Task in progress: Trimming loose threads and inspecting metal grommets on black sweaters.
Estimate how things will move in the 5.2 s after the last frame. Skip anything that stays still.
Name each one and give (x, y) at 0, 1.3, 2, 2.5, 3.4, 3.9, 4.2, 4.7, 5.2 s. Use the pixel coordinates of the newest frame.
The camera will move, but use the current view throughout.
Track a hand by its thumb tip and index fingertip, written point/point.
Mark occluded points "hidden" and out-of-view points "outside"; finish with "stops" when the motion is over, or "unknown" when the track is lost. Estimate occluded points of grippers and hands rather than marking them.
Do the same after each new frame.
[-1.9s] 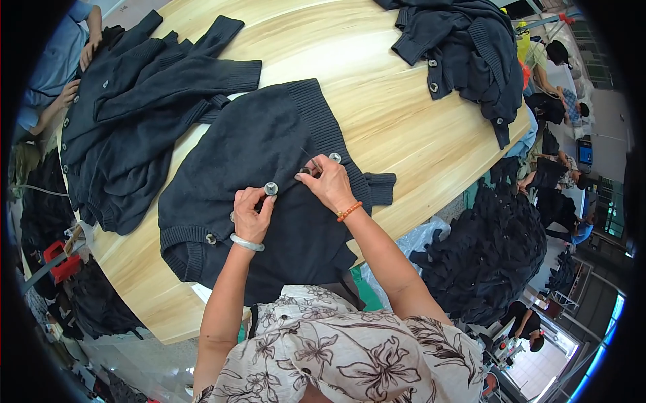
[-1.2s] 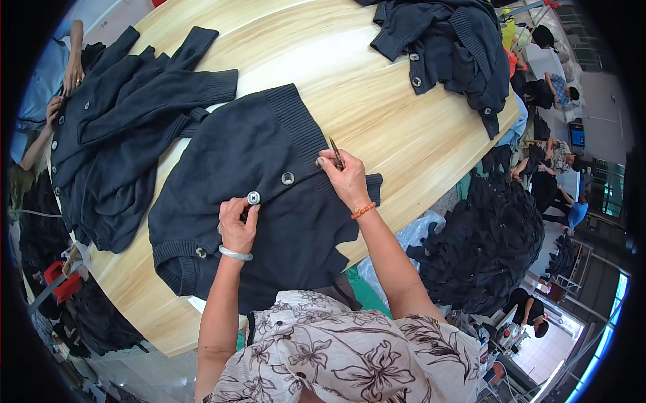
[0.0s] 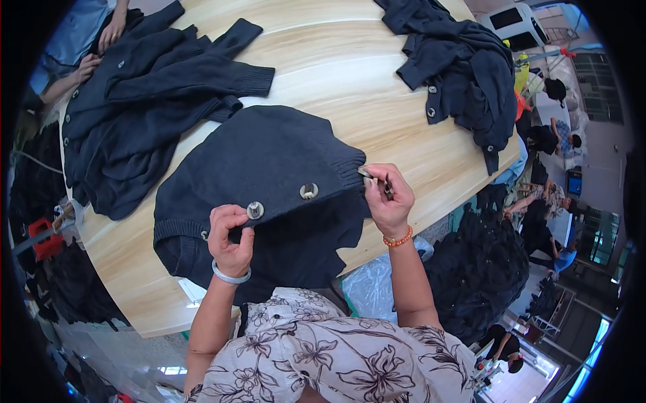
black buttoned cardigan: (264, 196) (241, 206) (246, 207) (250, 206) (303, 212) (266, 212) (261, 214) (262, 209) (265, 196)
small thread snips: (382, 185) (422, 195) (440, 174) (432, 179) (425, 194) (424, 205) (399, 204) (396, 195) (254, 229)
left hand: (248, 225)/(243, 219) (200, 224)/(191, 217) (192, 219)/(188, 209) (236, 223)/(225, 201) (242, 234)/(240, 227) (196, 217)/(187, 209) (194, 214)/(192, 206) (198, 216)/(192, 210) (233, 238)/(220, 240)
right hand: (368, 178)/(368, 170) (403, 188)/(405, 178) (425, 170)/(421, 162) (417, 176)/(417, 166) (416, 188)/(418, 178) (412, 204)/(409, 197) (391, 204)/(387, 199) (387, 195)/(385, 188) (246, 245)/(233, 214)

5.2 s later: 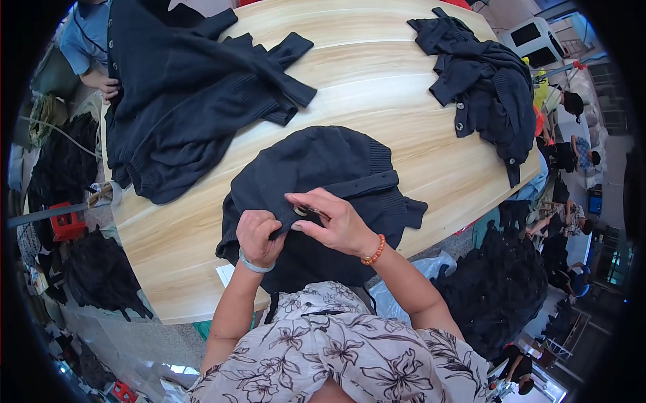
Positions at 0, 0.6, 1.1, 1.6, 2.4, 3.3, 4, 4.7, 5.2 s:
black buttoned cardigan: (321, 186) (300, 196) (301, 198) (310, 205) (284, 94) (197, 101) (185, 79) stops
black buttoned cardigan: (495, 91) (495, 91) (495, 91) (495, 91) (495, 91) (495, 91) (494, 93) (496, 119) (585, 108)
small thread snips: (310, 214) (318, 221) (328, 219) (318, 261) hidden (370, 190) hidden hidden hidden
left hand: (285, 223)/(277, 222) (258, 230)/(254, 222) (251, 235)/(247, 227) (257, 229)/(230, 215) (120, 122)/(126, 81) (190, 188)/(169, 175) (371, 177)/(366, 150) (374, 176)/(368, 151) (427, 190)/(420, 145)
right hand: (300, 228)/(291, 199) (304, 227)/(304, 226) (315, 218)/(311, 219) (319, 260)/(317, 263) (317, 114)/(312, 85) (367, 191)/(366, 193) (508, 129)/(517, 134) (528, 110)/(521, 117) unknown

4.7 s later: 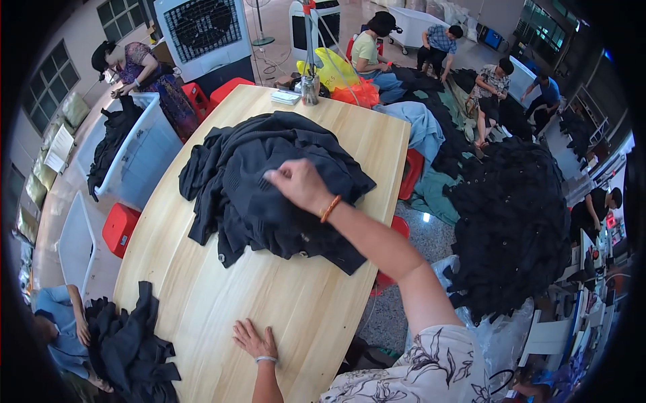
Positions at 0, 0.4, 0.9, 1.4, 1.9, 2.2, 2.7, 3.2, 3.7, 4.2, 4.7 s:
black buttoned cardigan: (288, 191) (224, 121) (67, 242) (107, 154) (29, 246) (109, 380) hidden hidden hidden (171, 399) (241, 399)
small thread snips: hidden hidden hidden hidden hidden hidden (275, 220) (289, 206) (254, 326) (276, 266) (250, 401)
left hand: (269, 329)/(246, 320) (289, 324)/(251, 301) (269, 282)/(169, 254) (178, 256)/(151, 230) unknown
right hand: (266, 174)/(279, 178) outside/(139, 33) unknown

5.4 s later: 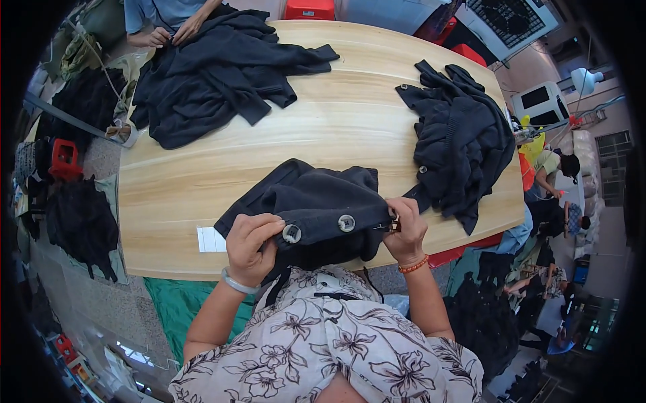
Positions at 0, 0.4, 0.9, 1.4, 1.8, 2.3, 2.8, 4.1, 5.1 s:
black buttoned cardigan: (308, 212) (312, 209) (308, 198) (299, 192) (294, 187) (296, 192) stops
small thread snips: (389, 226) (382, 231) (311, 232) (304, 226) (308, 223) (298, 224) (299, 227) (318, 222) (306, 220)
left hand: (270, 234)/(281, 222) (284, 229)/(283, 220) (278, 229)/(270, 219) (266, 228)/(274, 210) (275, 224)/(274, 208) (278, 228)/(280, 210) (283, 231)/(284, 213) (282, 232)/(289, 211) (290, 222)/(291, 207)
right hand: (390, 215)/(388, 200) (358, 234)/(362, 209) (296, 237)/(286, 214) (290, 222)/(290, 217) (292, 229)/(293, 205) (306, 236)/(310, 222) (309, 239)/(313, 229) (304, 226)/(306, 224) (310, 230)/(319, 216)

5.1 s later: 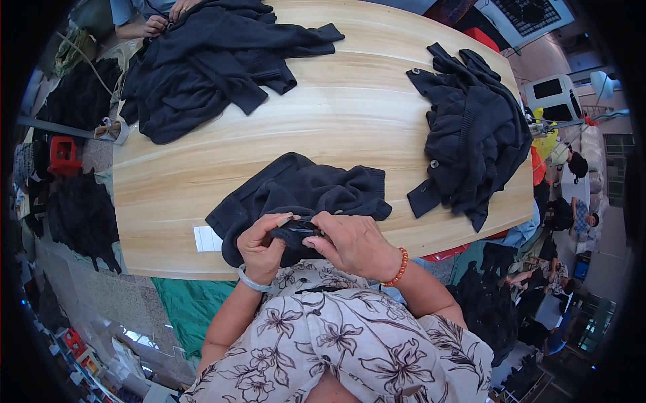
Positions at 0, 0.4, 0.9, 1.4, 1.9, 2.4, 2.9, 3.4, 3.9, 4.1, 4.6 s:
black buttoned cardigan: (298, 196) (295, 197) (276, 204) (276, 204) (280, 208) (282, 205) (282, 203) (278, 200) (277, 200) (278, 199) (280, 208)
small thread snips: (306, 231) (309, 225) (325, 228) (321, 227) (344, 219) (312, 227) (315, 223) (309, 219) (305, 226) (307, 223) (328, 210)
left hand: (289, 230)/(290, 215) (291, 233)/(297, 218) (301, 233)/(300, 224) (299, 238)/(300, 236) (287, 233)/(276, 230) (276, 234)/(283, 216) (279, 232)/(284, 211) (278, 222)/(281, 208) (291, 229)/(296, 218) (290, 228)/(296, 217) (258, 202)/(264, 190)
right hand: (310, 242)/(321, 226) (312, 240)/(326, 231) (311, 240)/(310, 209) (316, 228)/(317, 221) (321, 224)/(317, 206) (300, 235)/(292, 222) (301, 229)/(301, 223) (312, 230)/(316, 212) (310, 233)/(317, 225) (311, 231)/(316, 222) (304, 226)/(319, 205)

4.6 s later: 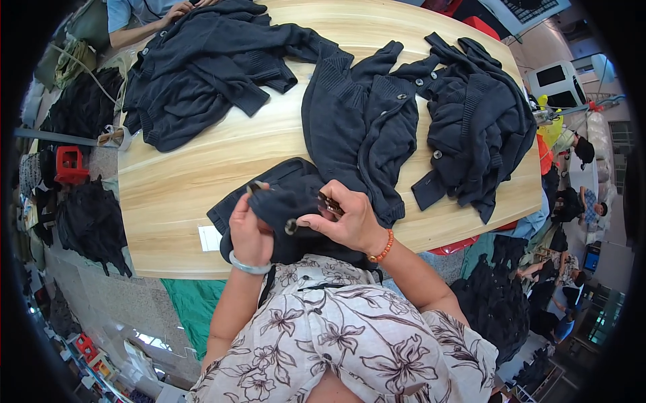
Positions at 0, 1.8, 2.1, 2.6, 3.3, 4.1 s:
black buttoned cardigan: (281, 204) (293, 198) (311, 196) (285, 207) (277, 206) (280, 201)
small thread snips: (329, 205) (284, 227) (296, 234) (317, 247) (310, 228) (301, 225)
left hand: (259, 199)/(265, 187) (261, 220)/(272, 211) (267, 215)/(281, 214) (276, 221)/(286, 220) (270, 215)/(288, 207) (274, 212)/(289, 203)
right hand: (304, 221)/(319, 199) (296, 230)/(280, 206) (301, 227)/(289, 210) (307, 228)/(307, 224) (324, 237)/(315, 206) (314, 233)/(303, 208)

